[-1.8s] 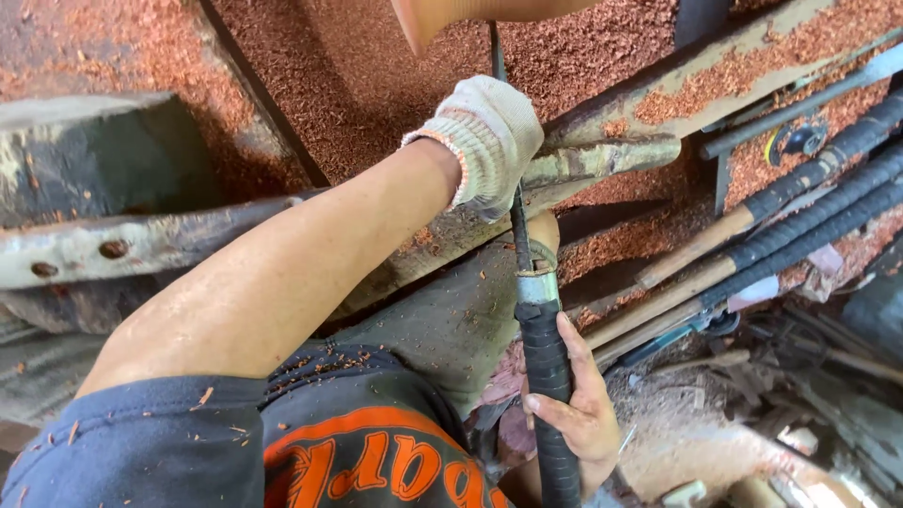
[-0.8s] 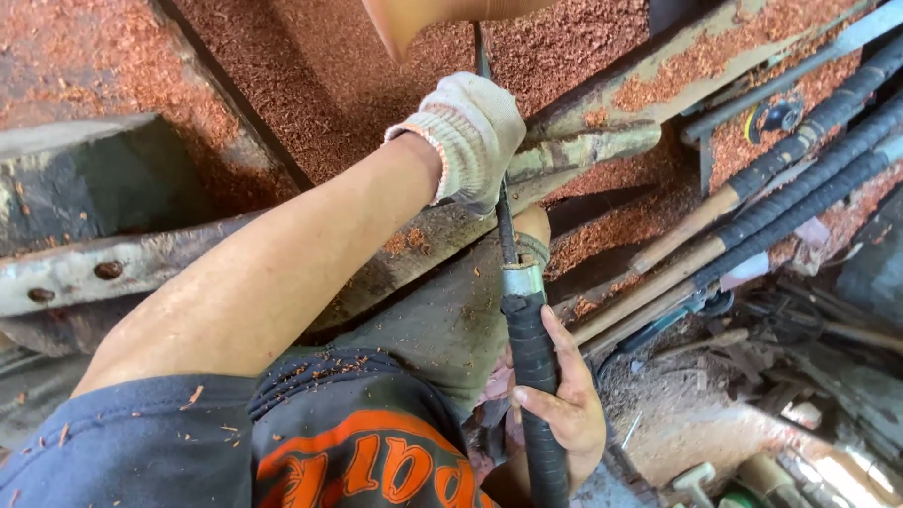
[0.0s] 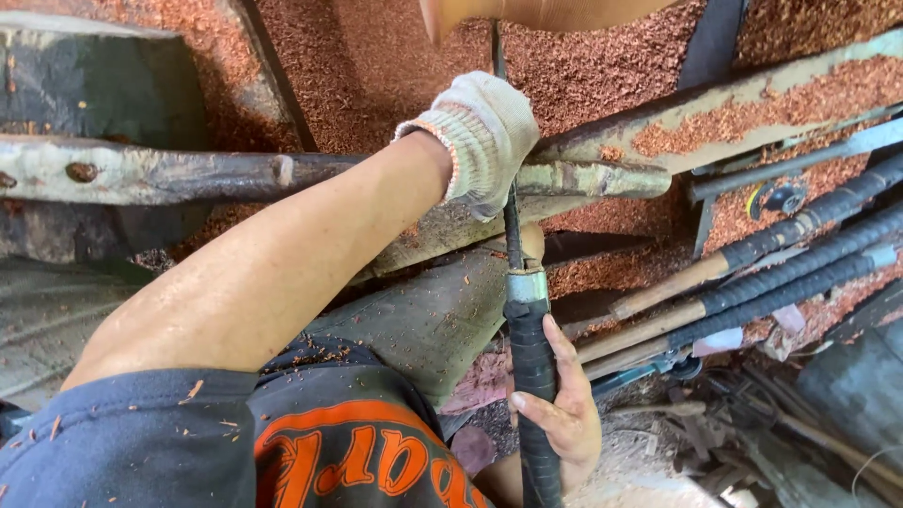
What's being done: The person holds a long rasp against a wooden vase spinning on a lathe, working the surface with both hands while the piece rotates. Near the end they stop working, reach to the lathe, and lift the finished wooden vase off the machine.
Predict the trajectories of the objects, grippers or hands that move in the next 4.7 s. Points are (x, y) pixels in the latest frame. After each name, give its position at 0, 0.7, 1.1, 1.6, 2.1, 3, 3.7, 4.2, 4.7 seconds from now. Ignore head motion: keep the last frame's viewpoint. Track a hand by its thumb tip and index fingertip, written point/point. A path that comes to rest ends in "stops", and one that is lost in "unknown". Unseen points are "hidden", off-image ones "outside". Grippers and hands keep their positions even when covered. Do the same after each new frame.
long turning chisel with black wrapped handle: (528, 299) (543, 288) (550, 283) (567, 279) (663, 490) (656, 400) (666, 299) (661, 279) (646, 271)
long metal tool rest bar with holes: (293, 174) (293, 174) (293, 174) (293, 174) (293, 174) (338, 24) (470, 144) stops
left hand: (474, 197)/(486, 157) (475, 199)/(484, 156) (472, 199)/(481, 160) (480, 188)/(538, 78) outside (347, 9)/outside (640, 143)/(674, 94) (608, 170)/(629, 93) (604, 162)/(628, 81)
right hand: (517, 401)/(545, 322) (544, 391)/(566, 309) (556, 386)/(574, 303) (563, 380)/(578, 288) outside/(600, 501) (651, 455)/(652, 388) (655, 367)/(677, 277) (656, 354)/(667, 257) (641, 353)/(658, 257)

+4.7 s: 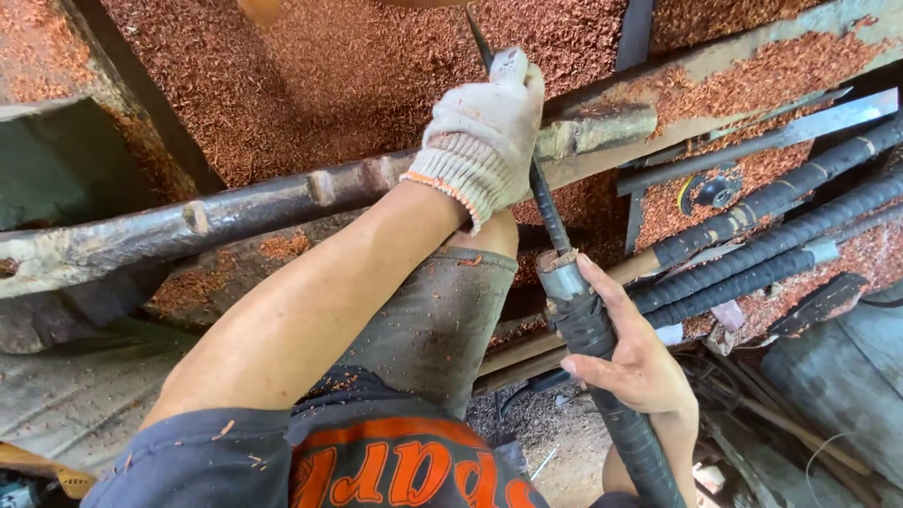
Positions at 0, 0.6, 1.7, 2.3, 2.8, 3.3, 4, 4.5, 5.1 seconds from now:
long turning chisel with black wrapped handle: (564, 282) (532, 295) (498, 292) (532, 297) (512, 290) (520, 294) (576, 286) (552, 294) (521, 296)
left hand: (514, 168)/(526, 78) (504, 172)/(537, 82) (505, 158)/(541, 109) (511, 163)/(535, 111) (513, 162)/(549, 105) (519, 165)/(553, 111) (536, 161)/(542, 107) (528, 185)/(549, 123) (514, 177)/(544, 126)
right hand: (565, 370)/(579, 264) (518, 372)/(546, 277) (468, 364)/(511, 281) (511, 366)/(543, 279) (485, 360)/(525, 280) (494, 364)/(532, 283) (572, 366)/(590, 274) (534, 368)/(566, 284) (495, 366)/(535, 287)

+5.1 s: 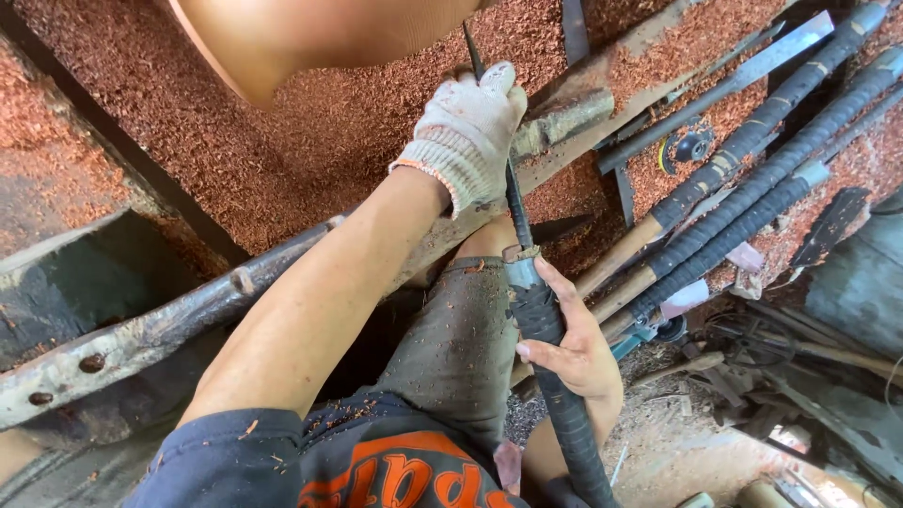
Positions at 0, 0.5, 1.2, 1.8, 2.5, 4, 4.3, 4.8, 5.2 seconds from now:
long turning chisel with black wrapped handle: (525, 278) (532, 273) (588, 250) (602, 241) (573, 260) (592, 279) (610, 271) (605, 262) (605, 256)
left hand: (488, 169)/(502, 115) (494, 164)/(505, 112) (521, 159)/(508, 121) (525, 158)/(515, 131) (525, 165)/(515, 128) unknown
right hand: (518, 351)/(538, 266) (526, 347)/(542, 261) (605, 324)/(597, 237) (624, 317)/(611, 228) (578, 336)/(585, 248) (613, 381)/(620, 276) (619, 374)/(635, 278) (613, 367)/(630, 269) (625, 358)/(637, 259)

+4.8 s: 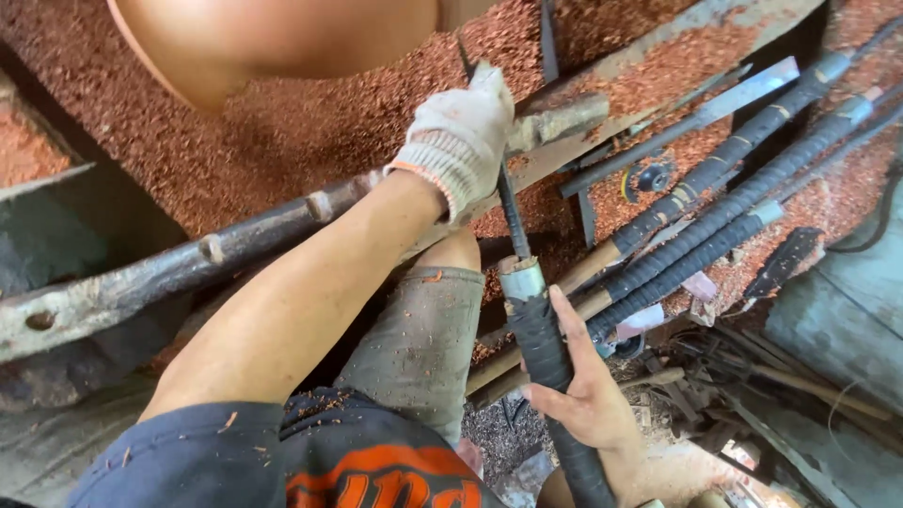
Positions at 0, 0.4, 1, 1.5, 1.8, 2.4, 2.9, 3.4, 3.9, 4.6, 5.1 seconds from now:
long turning chisel with black wrapped handle: (525, 285) (525, 279) (516, 278) (511, 277) (515, 276) (508, 277) stops
left hand: (495, 104)/(482, 111) (476, 117)/(464, 108) (478, 114)/(470, 107) (472, 114)/(461, 101) (458, 110)/(451, 123) (467, 101)/(456, 94) (483, 92)/(474, 100) (451, 149)/(439, 105) (462, 134)/(445, 108) (487, 69)/(491, 117) (451, 133)/(443, 97)
right hand: (527, 396)/(554, 295) (539, 387)/(561, 285) (524, 390)/(550, 285) (523, 390)/(547, 285) (534, 388)/(550, 283) (514, 389)/(542, 286) (497, 387)/(532, 288) (526, 387)/(545, 283) (531, 386)/(549, 280) (512, 386)/(545, 286) (521, 387)/(543, 280)

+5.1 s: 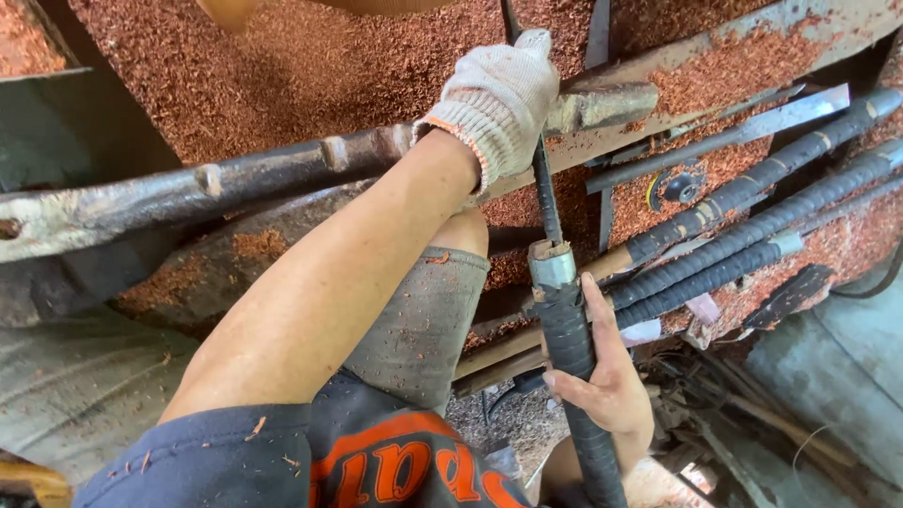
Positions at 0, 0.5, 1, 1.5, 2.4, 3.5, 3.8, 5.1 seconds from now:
left hand: (524, 108)/(524, 67) (512, 125)/(505, 75) (534, 87)/(523, 62) (551, 70)/(538, 66) (515, 109)/(501, 69) (518, 81)/(500, 73) (496, 128)/(492, 83) (503, 132)/(494, 83)
right hand: (549, 383)/(587, 279) (563, 383)/(589, 279) (534, 381)/(574, 284) (528, 377)/(574, 281) (561, 382)/(587, 275) (549, 389)/(585, 276) (559, 386)/(581, 279) (566, 370)/(590, 267)

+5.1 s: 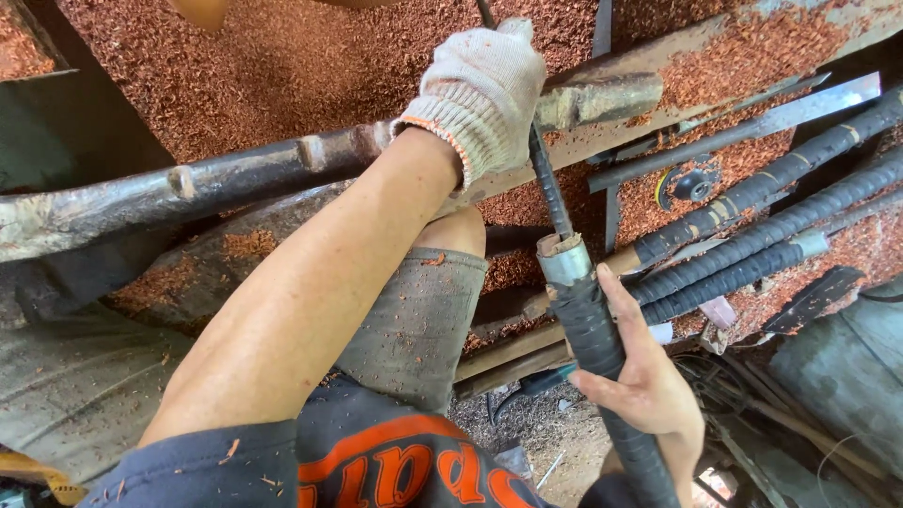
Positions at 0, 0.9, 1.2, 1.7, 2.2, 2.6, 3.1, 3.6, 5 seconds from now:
long turning chisel with black wrapped handle: (566, 262) (581, 260) (569, 262) (535, 271) (519, 281) (539, 274) (535, 274) (544, 322) (659, 212)
long metal tool rest bar with holes: (257, 168) (257, 168) (257, 168) (257, 168) (257, 168) (257, 168) (257, 168) (257, 168) (28, 90)
left hand: (513, 130)/(503, 78) (515, 125)/(507, 90) (510, 129)/(499, 82) (499, 123)/(505, 56) (498, 124)/(507, 75) (497, 132)/(500, 72) (497, 136)/(500, 88) (515, 151)/(599, 56) (125, 135)/(5, 9)
right hand: (577, 380)/(603, 272) (601, 381)/(619, 271) (579, 381)/(608, 276) (525, 397)/(569, 288) (504, 397)/(555, 293) (540, 396)/(578, 286) (524, 399)/(568, 291) (525, 438)/(583, 335) (549, 365)/(597, 346)

